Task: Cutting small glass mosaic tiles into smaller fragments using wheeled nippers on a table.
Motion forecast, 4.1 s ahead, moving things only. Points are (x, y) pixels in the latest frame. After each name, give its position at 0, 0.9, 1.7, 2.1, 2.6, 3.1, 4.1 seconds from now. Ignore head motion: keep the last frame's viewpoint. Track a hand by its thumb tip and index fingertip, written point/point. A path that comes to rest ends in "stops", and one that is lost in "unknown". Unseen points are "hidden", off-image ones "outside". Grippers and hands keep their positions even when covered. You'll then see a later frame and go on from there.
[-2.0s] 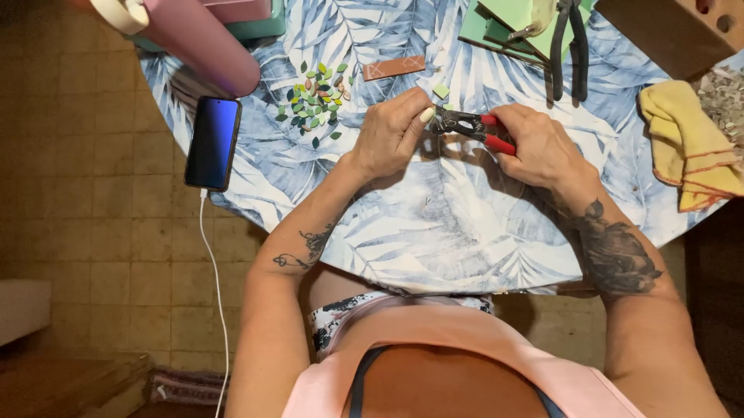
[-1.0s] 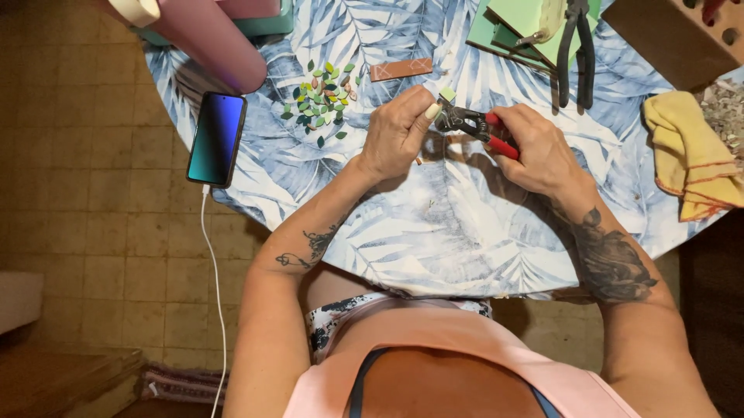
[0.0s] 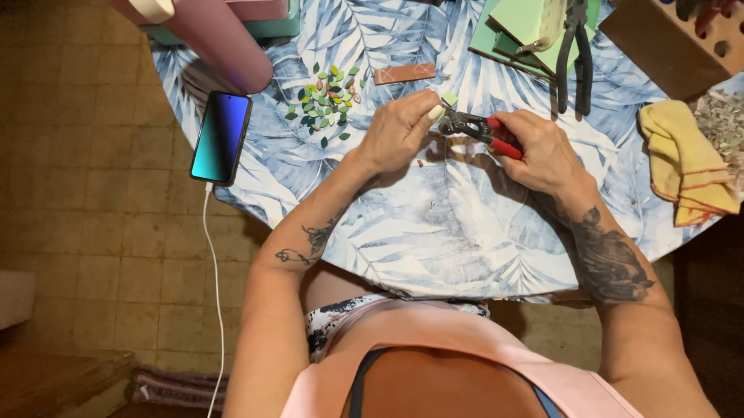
right hand: (496, 154)/(493, 118) (496, 161)/(489, 120) (498, 158)/(491, 124) (500, 155)/(493, 122) (498, 154)/(497, 135) (493, 158)/(489, 122) (504, 157)/(497, 125)

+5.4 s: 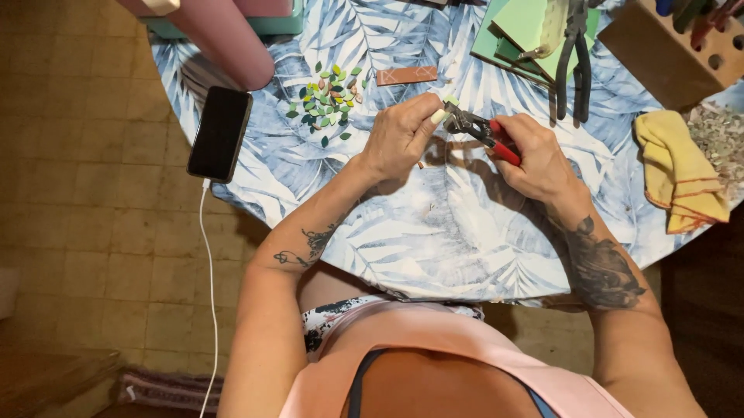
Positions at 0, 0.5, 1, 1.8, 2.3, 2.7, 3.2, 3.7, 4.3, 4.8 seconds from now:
red-handled wheeled nippers: (481, 130) (482, 131) (483, 130) (484, 131) (483, 130) (484, 133) (484, 132) (508, 106) (507, 108) (523, 98)
small green leaf-shaped tile piece: (446, 113) (449, 115) (447, 114) (447, 114) (447, 115) (448, 118) (447, 117) (448, 108) (450, 115) (365, 132)
left hand: (437, 113)/(435, 125) (439, 112)/(436, 126) (438, 111)/(435, 126) (438, 114)/(436, 125) (441, 113)/(436, 126) (441, 116)/(438, 128) (438, 116)/(436, 129) (441, 114)/(452, 121) (446, 117)/(451, 126) (299, 145)/(291, 144)
right hand: (497, 157)/(493, 122) (499, 160)/(495, 124) (498, 158)/(494, 123) (501, 153)/(498, 134) (497, 156)/(493, 123) (500, 158)/(493, 125) (498, 156)/(494, 136) (511, 140)/(511, 115) (509, 134)/(511, 115) (523, 128)/(521, 109)

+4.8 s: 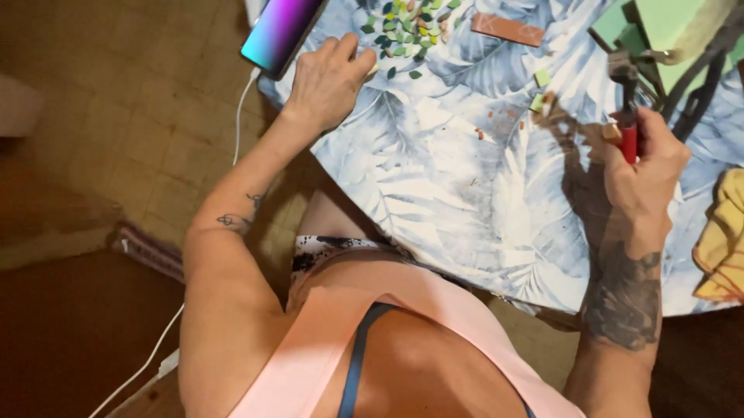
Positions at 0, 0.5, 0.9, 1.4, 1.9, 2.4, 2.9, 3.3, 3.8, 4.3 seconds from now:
red-handled wheeled nippers: (628, 102) (650, 118) (670, 145) (675, 144) (720, 126) (696, 98) (635, 101) (651, 98) (619, 113) (591, 111)
small green leaf-shaped tile piece: (442, 78) (363, 67) stops
light green square tile: (542, 77) (542, 77) (542, 77) (542, 77) (542, 79) (542, 81) (549, 65) (553, 55) (562, 59) (560, 69)
light green square tile: (537, 102) (537, 102) (544, 107) (562, 95) (562, 95) (562, 95) (562, 95) (562, 95) (562, 95) hidden
left hand: (367, 66)/(360, 62) (438, 209)/(440, 136) (559, 194)/(568, 122) (534, 278)/(576, 262) (537, 77)/(570, 63) (536, 75)/(551, 66) (551, 64)/(560, 58) (552, 58)/(564, 44) (564, 49)/(577, 32) (570, 55)/(580, 49)
right hand: (610, 136)/(619, 114) (631, 126)/(633, 115) (653, 128)/(661, 135) (689, 130)/(675, 143) (716, 112)/(698, 105) (654, 111)/(653, 102) (614, 125)/(618, 126) (630, 120)/(637, 109) (608, 137)/(621, 108) (596, 151)/(614, 108)

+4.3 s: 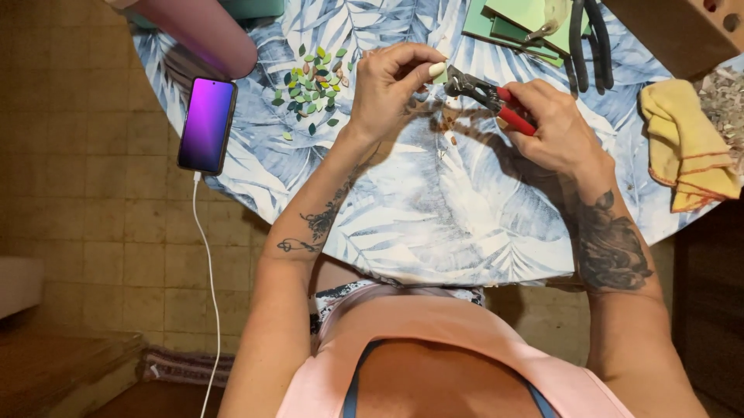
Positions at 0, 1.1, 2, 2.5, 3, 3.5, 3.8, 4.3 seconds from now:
left hand: (437, 66)/(442, 58) (437, 76)/(436, 89) (431, 78)/(433, 89) (429, 82)/(428, 94) (433, 86)/(429, 96) (438, 85)/(433, 93) stops
right hand: (510, 128)/(507, 87) (507, 129)/(503, 104) (495, 128)/(493, 93) (494, 133)/(492, 92) (498, 132)/(497, 95) stops

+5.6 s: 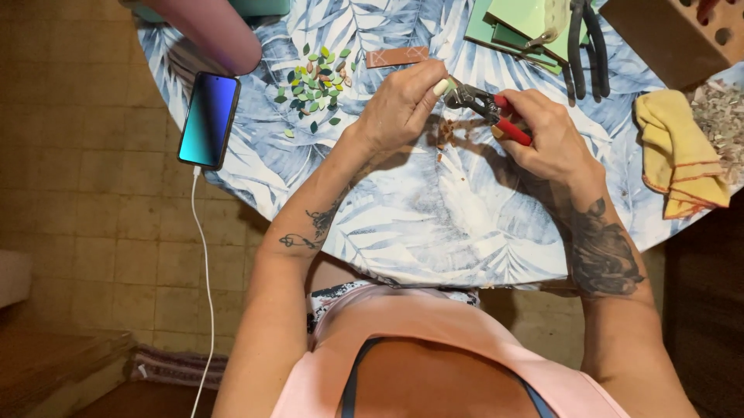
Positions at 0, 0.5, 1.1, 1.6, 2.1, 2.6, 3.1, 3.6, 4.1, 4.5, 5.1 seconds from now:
red-handled wheeled nippers: (488, 107) (487, 106) (488, 107) (486, 105) (487, 105) (487, 107) (498, 95) (479, 114) (476, 116) (475, 117) (482, 109)
light green square tile: (449, 87) (448, 86) (448, 86) (446, 87) (447, 92) (443, 93) (437, 95) (431, 97) (436, 97) (440, 94) (445, 90)
left hand: (443, 85)/(441, 93) (442, 85)/(441, 94) (443, 87)/(442, 96) (436, 84)/(435, 97) (436, 90)/(430, 101) (437, 91)/(432, 103) (445, 93)/(422, 110) (435, 81)/(419, 94) (439, 84)/(421, 95) (438, 85)/(420, 96) (437, 85)/(431, 96)
right hand: (502, 136)/(500, 95) (501, 136)/(498, 98) (513, 130)/(512, 119) (505, 135)/(497, 97) (500, 132)/(496, 92) (505, 131)/(500, 114) (508, 125)/(508, 95) (493, 140)/(492, 103) (488, 143)/(486, 103) (491, 145)/(485, 103) (498, 139)/(496, 104)

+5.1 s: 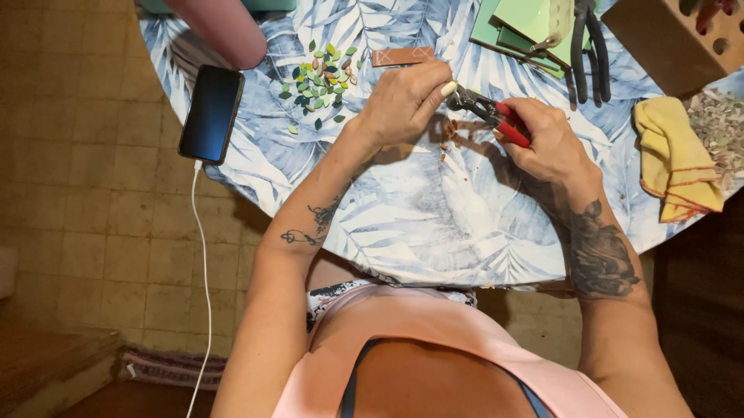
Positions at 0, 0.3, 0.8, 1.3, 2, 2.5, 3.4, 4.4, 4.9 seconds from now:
right hand: (503, 140)/(502, 105) (507, 137)/(499, 108) (512, 132)/(510, 123) (495, 134)/(496, 103) (495, 131)/(498, 104) (512, 132)/(507, 117) (508, 135)/(503, 104) stops

